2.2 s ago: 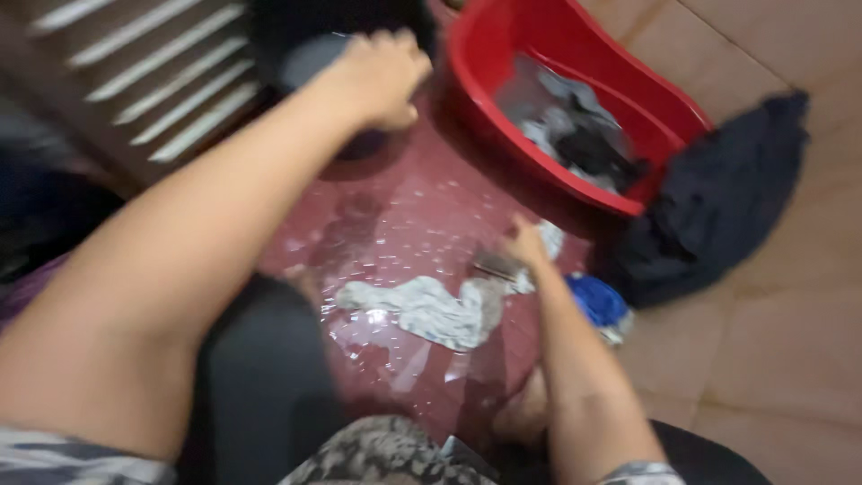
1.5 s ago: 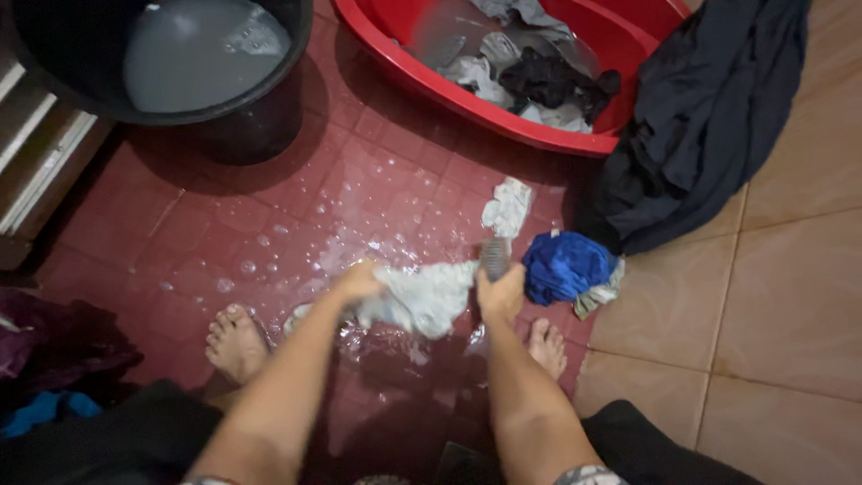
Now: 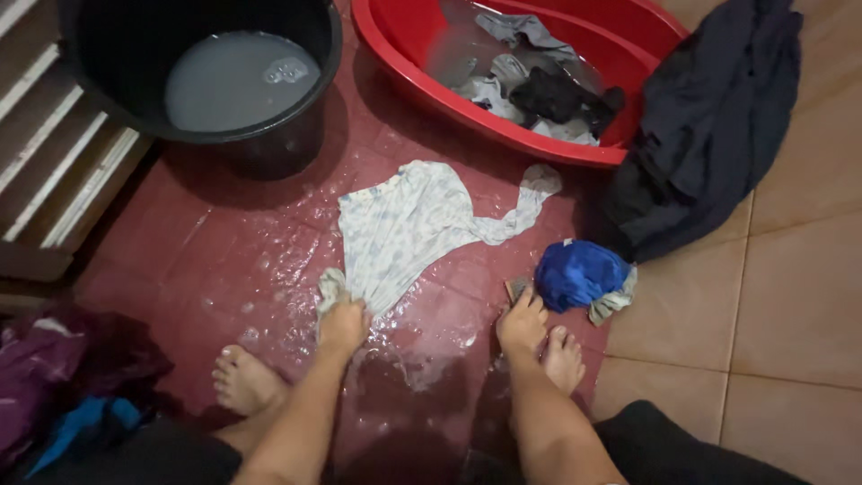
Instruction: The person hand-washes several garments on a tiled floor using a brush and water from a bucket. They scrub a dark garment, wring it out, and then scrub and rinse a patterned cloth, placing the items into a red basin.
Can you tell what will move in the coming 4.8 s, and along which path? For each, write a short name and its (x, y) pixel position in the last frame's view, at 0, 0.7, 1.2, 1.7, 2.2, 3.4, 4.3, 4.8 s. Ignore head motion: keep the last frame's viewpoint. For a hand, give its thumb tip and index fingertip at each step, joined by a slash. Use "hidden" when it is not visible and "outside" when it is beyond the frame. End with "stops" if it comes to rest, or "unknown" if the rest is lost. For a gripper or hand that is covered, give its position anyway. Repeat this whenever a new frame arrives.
white patterned garment: (407, 229) (416, 223) (419, 227) (428, 235) (423, 242) (402, 309) (405, 262) (387, 297)
wooden scrub brush: (519, 291) (376, 273) (375, 283) (364, 279) (446, 229) hidden (522, 311) (431, 249)
left hand: (371, 315)/(363, 310) (374, 310)/(357, 282) (368, 315)/(350, 284) (369, 317)/(352, 289) (381, 325)/(370, 293) (378, 310)/(382, 298) (376, 313)/(371, 297) (360, 328)/(356, 329)
right hand: (506, 308)/(532, 285) (391, 274)/(384, 262) (397, 269)/(396, 261) (382, 276)/(373, 257) (460, 258)/(458, 235) (531, 245)/(535, 248) (501, 301)/(536, 292) (421, 253)/(420, 249)

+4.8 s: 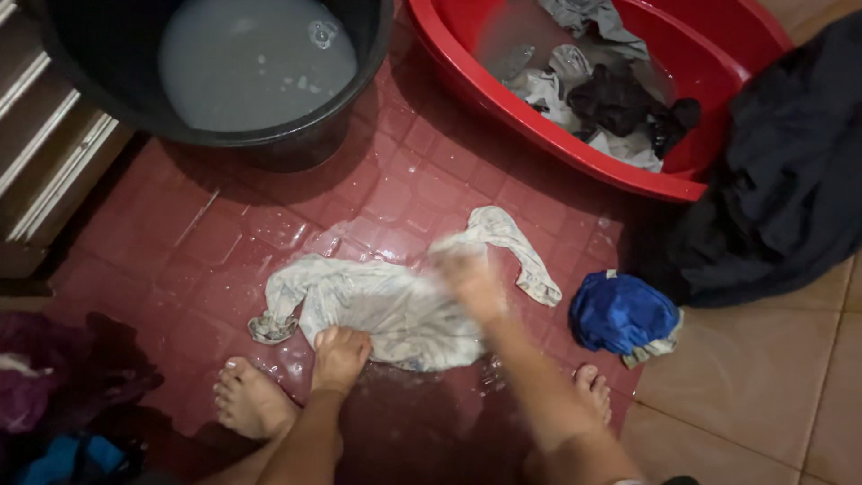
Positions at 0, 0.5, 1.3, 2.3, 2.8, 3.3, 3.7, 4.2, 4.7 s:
white patterned garment: (397, 307) (414, 313) (427, 289) outside outside hidden hidden hidden hidden
wooden scrub brush: (455, 267) (503, 290) (547, 290) hidden hidden (536, 374) stops
blue garment: (622, 313) (622, 313) (622, 313) (622, 313) (622, 313) (598, 302) (551, 281) (594, 314) (605, 297)
left hand: (366, 343)/(362, 343) (361, 335)/(357, 340) (390, 325)/(378, 317) unknown
right hand: (445, 272)/(442, 265) (484, 302)/(480, 273) (525, 292)/(542, 266) outside (365, 264)/(383, 223) (577, 303)/(597, 307) (532, 248)/(536, 246) (647, 300)/(675, 311) (598, 169)/(621, 167)

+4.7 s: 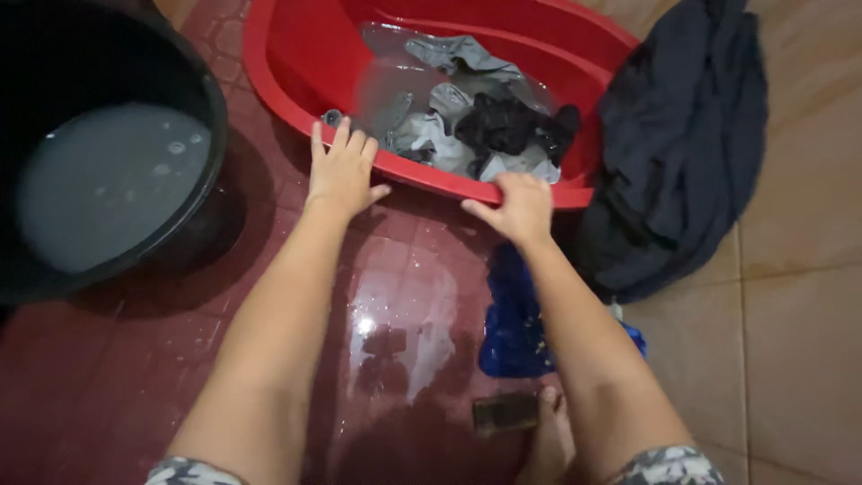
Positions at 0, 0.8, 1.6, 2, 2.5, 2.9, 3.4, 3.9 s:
light gray garment: (434, 139) (434, 139) (437, 166) (347, 274) (312, 335) (203, 328) stops
black garment: (512, 127) (512, 127) (480, 111) (445, 198) (376, 261) (367, 256) stops
bunch of navy and gray clothes: (465, 61) (465, 61) (465, 61) (465, 61) (465, 61) (465, 61) (455, 123) (399, 121)
left hand: (387, 191)/(369, 142) (409, 202)/(395, 173) (447, 224)/(416, 124) (361, 270)/(359, 248) (288, 347)/(284, 333) (292, 295)/(294, 280) (372, 139)/(358, 129) (390, 130)/(360, 98)
right hand: (477, 198)/(500, 187) (484, 147)/(537, 119) (453, 170)/(456, 142) (381, 273)/(371, 255) (472, 220)/(477, 204) (506, 163)/(526, 129) (444, 119)/(474, 128) (401, 138)/(401, 122)

